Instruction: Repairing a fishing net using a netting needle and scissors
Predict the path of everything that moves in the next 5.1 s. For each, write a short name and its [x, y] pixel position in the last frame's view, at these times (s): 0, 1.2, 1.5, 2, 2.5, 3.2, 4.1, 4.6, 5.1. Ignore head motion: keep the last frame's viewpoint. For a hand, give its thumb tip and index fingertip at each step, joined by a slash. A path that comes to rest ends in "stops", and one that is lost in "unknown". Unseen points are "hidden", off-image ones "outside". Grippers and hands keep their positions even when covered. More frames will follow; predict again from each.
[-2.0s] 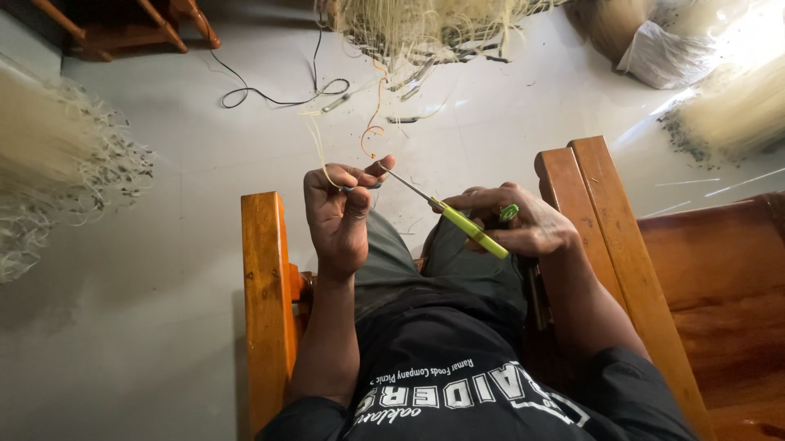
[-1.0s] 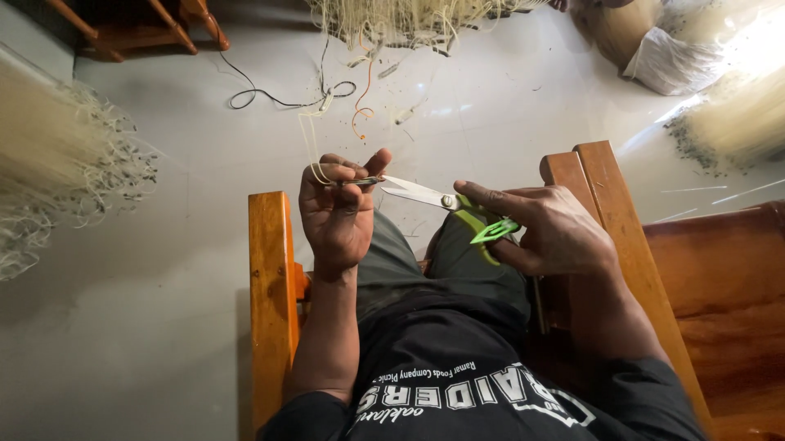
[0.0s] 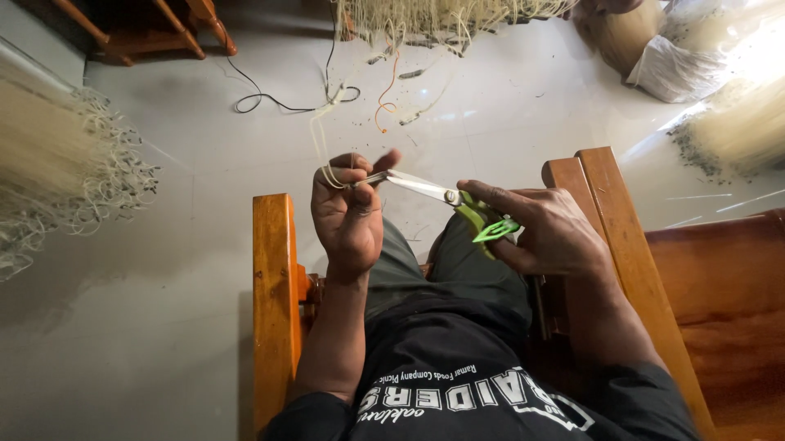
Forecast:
fishing net line with sinkers: [362, 181] [366, 186] [366, 183] [372, 187] [374, 188] stops
left hand: [366, 189]/[359, 178] [368, 192]/[364, 181] [366, 187]/[362, 178] [379, 190]/[373, 184] [376, 192]/[370, 186] [371, 190]/[365, 184] [380, 188]/[374, 183] [389, 188]/[382, 184] [391, 190]/[386, 186]

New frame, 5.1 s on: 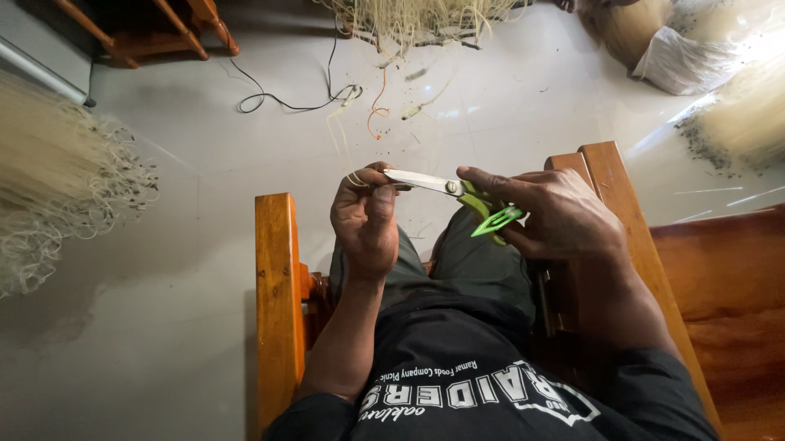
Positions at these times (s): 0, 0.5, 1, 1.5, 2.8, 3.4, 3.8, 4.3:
green-handled scissors: [456, 189] [457, 186] [454, 186] [461, 182] [465, 171] [465, 170] [468, 172] [535, 137]
green netting needle: [498, 220] [494, 211] [493, 215] [502, 210] [495, 193] [494, 191] [496, 194] [549, 152]
fishing net line with sinkers: [378, 185] [377, 181] [380, 183] [376, 180] [399, 194] stops
left hand: [390, 187]/[385, 183] [392, 186]/[389, 178] [399, 187]/[392, 178] [391, 185]/[386, 175] [406, 203]/[395, 198] [411, 206]/[399, 198] [421, 211]/[410, 204] [408, 194]/[400, 177]
right hand: [496, 226]/[464, 173] [494, 220]/[463, 167] [496, 219]/[464, 169] [502, 214]/[470, 167] [495, 178]/[473, 143] [498, 174]/[472, 141] [496, 174]/[472, 145] [511, 146]/[526, 101]

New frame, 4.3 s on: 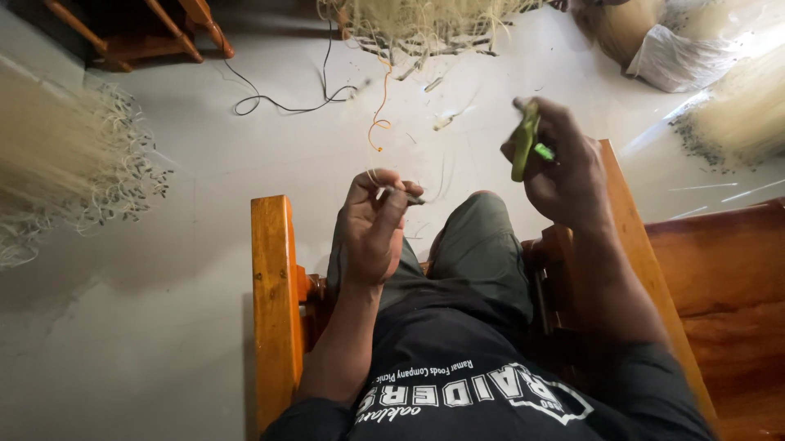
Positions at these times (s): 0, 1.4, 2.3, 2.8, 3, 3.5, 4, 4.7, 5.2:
green-handled scissors: [526, 137] [617, 133] [624, 223] stops
green netting needle: [542, 152] [602, 135] [693, 138] [623, 126] [576, 107] [520, 98] [674, 54] [692, 167] [511, 169]
fishing net line with sinkers: [399, 194] [425, 153] [505, 176] [456, 174] [433, 173] [413, 160] [395, 168] [364, 178] [366, 184]
left hand: [403, 194]/[395, 178] [415, 146]/[417, 135] [530, 192]/[533, 184] [507, 185]/[483, 182] [467, 179]/[441, 174] [476, 191]/[440, 166] [427, 169]/[388, 168] [375, 182]/[346, 174] [393, 188]/[362, 184]
right hand: [505, 146]/[519, 102] [583, 156]/[616, 128] [681, 161]/[686, 160] [618, 140]/[598, 145] [583, 126]/[549, 138] [538, 124]/[500, 139] [661, 93]/[620, 94] outside/[755, 135] [458, 187]/[475, 163]

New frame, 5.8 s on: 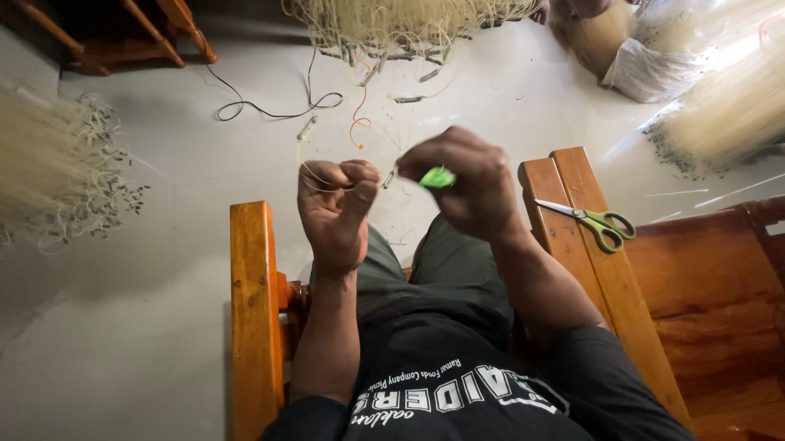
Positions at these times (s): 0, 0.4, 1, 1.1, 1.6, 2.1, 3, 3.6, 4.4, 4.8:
green netting needle: [438, 178] [447, 145] [443, 157] [454, 163] [455, 187] [459, 194] [455, 211] [414, 177] [403, 317] [403, 207]
fishing net line with sinkers: [362, 185] [360, 183] [353, 160] [362, 158] [370, 184] [370, 193] [366, 196] [360, 197] [366, 171] [358, 178]
left hand: [373, 182]/[341, 181] [341, 171]/[327, 170] [377, 169]/[359, 137] [375, 164]/[376, 152] [389, 185]/[377, 184] [386, 190]/[372, 190] [381, 192]/[366, 197] [383, 194]/[363, 199] [381, 165]/[372, 173] [372, 175]/[353, 183]
right hand: [405, 170]/[398, 166] [395, 143]/[395, 141] [403, 153]/[403, 144] [410, 154]/[413, 146] [406, 168]/[410, 164] [407, 179]/[409, 175] [403, 212]/[403, 179] [412, 170]/[417, 158] [409, 330]/[402, 345] [415, 218]/[406, 213]

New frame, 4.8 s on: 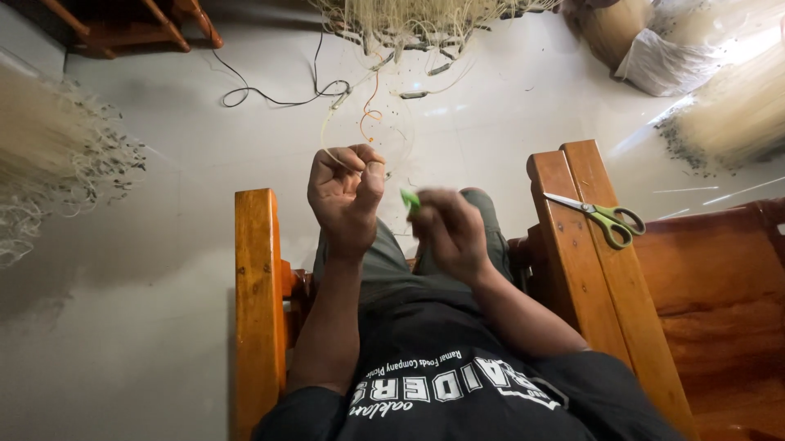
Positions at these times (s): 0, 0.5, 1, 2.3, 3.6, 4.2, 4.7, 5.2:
green netting needle: [411, 200] [420, 165] [602, 254] [426, 254] [406, 166] [382, 207] [457, 196] [435, 284]
fishing net line with sinkers: [365, 169] [378, 180] [364, 165] [375, 209] [362, 207] [357, 168] [364, 190] [361, 181]
left hand: [380, 166]/[361, 174] [398, 169]/[380, 177] [383, 161]/[365, 168] [394, 214]/[379, 211] [345, 175]/[337, 191] [385, 192]/[369, 181] [344, 179]/[347, 185] [381, 169]/[353, 196]
right hand: [423, 211]/[414, 206] [427, 176]/[430, 140] [585, 258]/[588, 233] [415, 256]/[424, 271] [411, 166]/[415, 146] [376, 201]/[370, 156] [443, 219]/[444, 188] [408, 286]/[398, 282]

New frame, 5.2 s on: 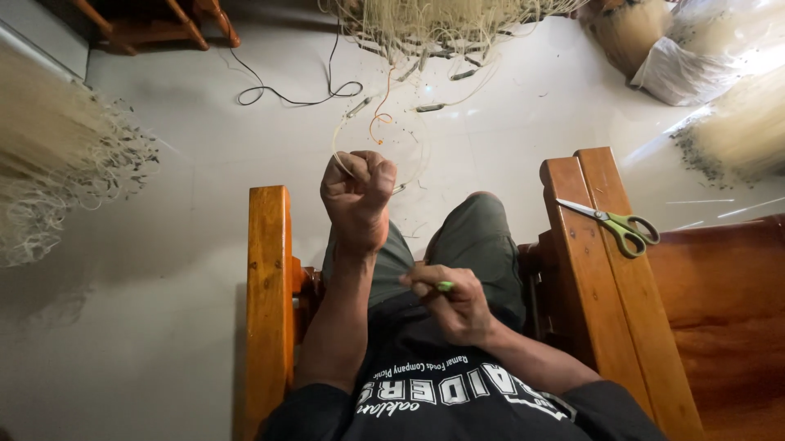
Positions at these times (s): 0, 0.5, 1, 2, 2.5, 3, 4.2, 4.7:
green netting needle: [444, 285] [471, 305] [424, 169] [467, 202] [482, 267] [474, 159] [489, 210] [491, 179]
fishing net line with sinkers: [374, 181] [383, 202] [377, 207] [377, 185] [389, 183] [408, 197] [417, 170] [466, 190]
left hand: [395, 170]/[366, 195] [410, 203]/[381, 201] [367, 177]/[363, 197] [365, 164]/[362, 178] [396, 166]/[381, 181] [374, 158]/[397, 165] [419, 178]/[413, 166] [481, 230]/[461, 181]
right hand: [417, 286]/[407, 282] [467, 318]/[432, 293] [435, 172]/[437, 156] [460, 223]/[457, 196] [438, 263]/[432, 260] [439, 179]/[430, 173] [498, 216]/[471, 213] [499, 191]/[513, 165]

